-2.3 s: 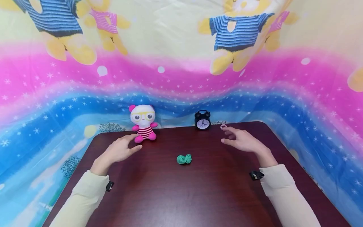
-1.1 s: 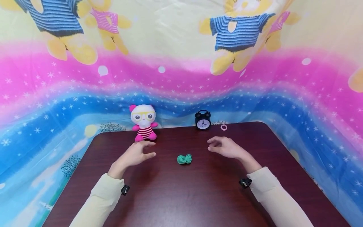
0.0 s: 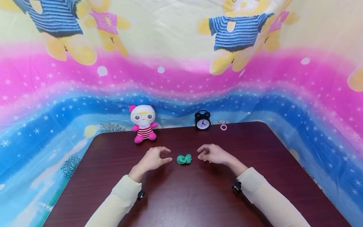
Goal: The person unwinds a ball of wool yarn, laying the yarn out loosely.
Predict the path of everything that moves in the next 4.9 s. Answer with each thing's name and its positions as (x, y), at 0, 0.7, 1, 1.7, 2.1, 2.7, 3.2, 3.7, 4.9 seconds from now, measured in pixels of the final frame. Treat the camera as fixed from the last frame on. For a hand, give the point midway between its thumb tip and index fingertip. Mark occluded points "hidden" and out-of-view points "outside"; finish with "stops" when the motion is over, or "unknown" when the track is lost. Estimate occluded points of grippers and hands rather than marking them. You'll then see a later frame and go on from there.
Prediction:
green bundle of wool yarn: (184, 160) (184, 160) (185, 159) (185, 161) (186, 162) (186, 159) (185, 157) (183, 156) (181, 152)
left hand: (172, 156) (180, 158) (181, 158) (183, 161) (183, 161) (184, 158) (186, 157) (185, 157) (184, 154)
right hand: (200, 155) (195, 158) (193, 158) (191, 159) (192, 160) (192, 157) (191, 156) (189, 155) (189, 154)

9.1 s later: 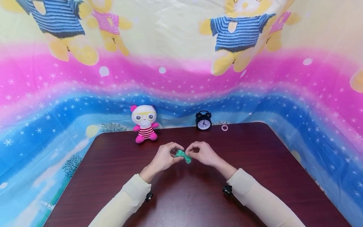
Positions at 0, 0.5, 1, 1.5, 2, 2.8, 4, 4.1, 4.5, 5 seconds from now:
green bundle of wool yarn: (183, 156) (181, 151) (181, 151) (183, 155) (181, 154) (178, 146) (183, 163) (183, 163) (183, 163) (182, 154)
left hand: (185, 155) (182, 152) (182, 151) (184, 156) (181, 154) (177, 145) (183, 164) (182, 165) (182, 164) (183, 153)
right hand: (188, 154) (189, 156) (192, 158) (195, 150) (198, 145) (201, 160) (210, 138) (211, 137) (213, 134) (208, 147)

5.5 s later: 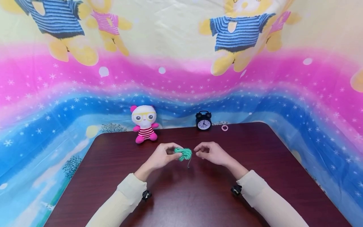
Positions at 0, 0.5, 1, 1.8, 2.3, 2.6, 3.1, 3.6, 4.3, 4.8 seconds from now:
green bundle of wool yarn: (184, 153) (184, 156) (184, 160) (181, 160) (179, 150) (178, 148) stops
left hand: (184, 153) (185, 156) (183, 159) (182, 159) (180, 150) (177, 147) (180, 151) (179, 149) (180, 151) (177, 146)
right hand: (197, 154) (193, 157) (197, 149) (205, 141) (204, 153) (205, 155) (204, 155) (206, 153) stops

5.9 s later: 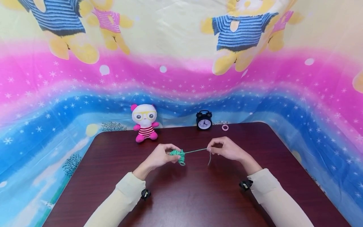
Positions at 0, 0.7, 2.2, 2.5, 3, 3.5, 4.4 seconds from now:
green bundle of wool yarn: (179, 156) (179, 159) (181, 152) (182, 152) (183, 155) (185, 156) (185, 161)
left hand: (182, 155) (182, 157) (182, 147) (184, 148) (185, 149) (187, 150) (188, 157)
right hand: (210, 150) (215, 140) (217, 152) (210, 152) (196, 156) (191, 158) (194, 154)

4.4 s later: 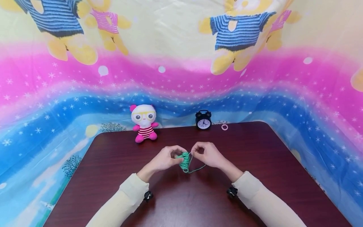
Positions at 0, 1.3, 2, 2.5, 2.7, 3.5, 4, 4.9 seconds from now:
green bundle of wool yarn: (184, 161) (182, 160) (178, 162) (179, 159) (178, 157) (176, 152) (179, 154) (181, 156)
left hand: (187, 157) (186, 155) (183, 158) (181, 155) (180, 153) (177, 148) (180, 149) (182, 150)
right hand: (193, 154) (199, 148) (205, 141) (217, 135) (221, 133) (228, 137) (223, 145) (193, 155)

